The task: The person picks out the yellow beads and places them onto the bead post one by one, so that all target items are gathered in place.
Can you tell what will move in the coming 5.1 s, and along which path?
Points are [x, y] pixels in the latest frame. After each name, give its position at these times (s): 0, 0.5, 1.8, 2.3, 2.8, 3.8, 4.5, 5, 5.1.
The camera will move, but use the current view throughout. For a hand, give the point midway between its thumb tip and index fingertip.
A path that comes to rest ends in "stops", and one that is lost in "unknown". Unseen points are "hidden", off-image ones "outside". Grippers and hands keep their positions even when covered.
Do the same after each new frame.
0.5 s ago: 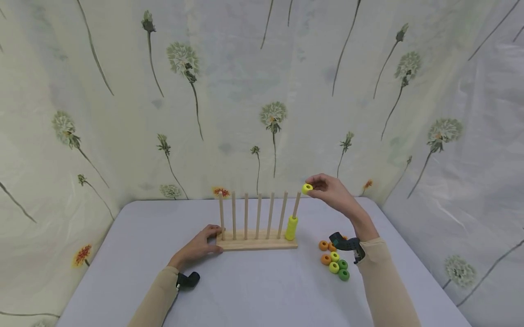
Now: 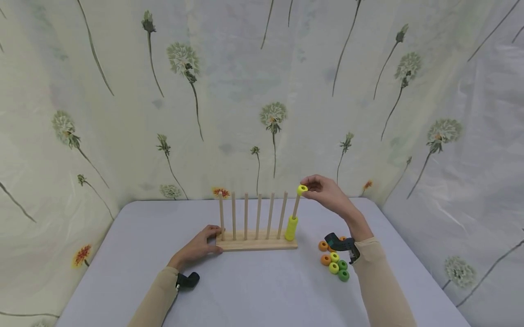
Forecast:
yellow bead: [302, 190] [299, 191] [294, 215] stops
right hand: [310, 188] [308, 189] [308, 191] [311, 191] [318, 195] [341, 225] [346, 246] [342, 252] [341, 252]

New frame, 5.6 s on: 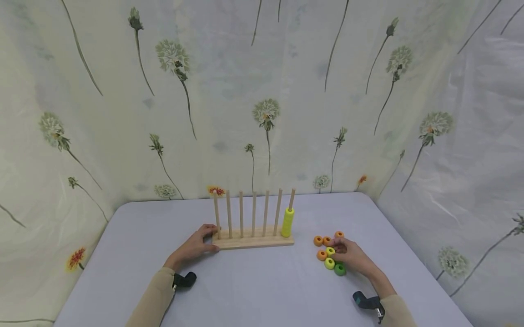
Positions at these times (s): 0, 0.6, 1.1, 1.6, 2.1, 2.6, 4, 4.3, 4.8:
yellow bead: [331, 252] [331, 251] [333, 250] [334, 246] [330, 242] [326, 231] [311, 195] [308, 191] [300, 186]
right hand: [337, 248] [337, 248] [338, 246] [341, 243] [337, 237] [332, 228] [318, 194] [315, 189] [307, 184]

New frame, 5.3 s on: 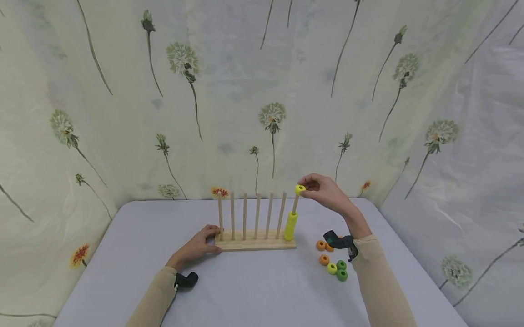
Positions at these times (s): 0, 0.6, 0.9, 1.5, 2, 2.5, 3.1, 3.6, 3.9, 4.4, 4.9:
yellow bead: [300, 189] [298, 190] [294, 211] stops
right hand: [308, 188] [306, 190] [305, 191] [309, 192] [316, 197] [329, 217] [337, 239] [341, 254] [340, 258] [338, 262] [339, 264]

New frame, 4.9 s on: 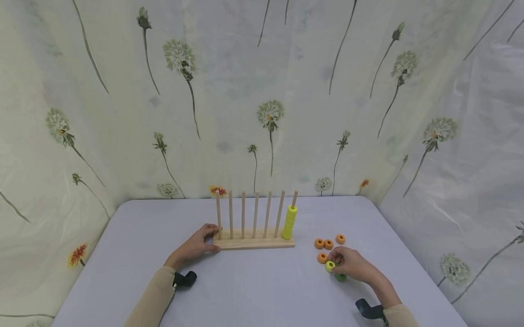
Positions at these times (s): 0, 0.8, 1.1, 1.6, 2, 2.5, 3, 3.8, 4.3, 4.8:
yellow bead: [330, 266] [329, 263] [331, 261] [332, 259] [333, 257] [335, 254] [334, 241] [320, 203] [312, 192] [302, 187]
right hand: [338, 262] [337, 260] [338, 257] [338, 255] [339, 253] [341, 249] [341, 237] [327, 201] [320, 191] [310, 186]

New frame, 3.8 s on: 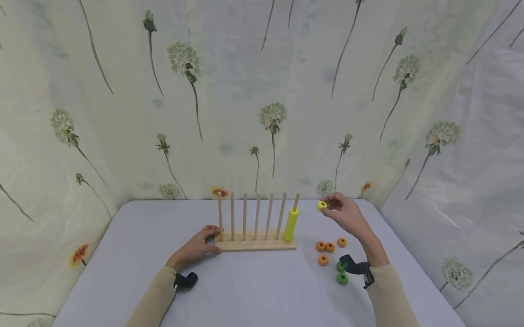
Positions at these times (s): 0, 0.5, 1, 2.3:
yellow bead: [322, 205] [314, 194] [304, 189] [295, 206]
right hand: [329, 204] [322, 193] [311, 188] [306, 190]

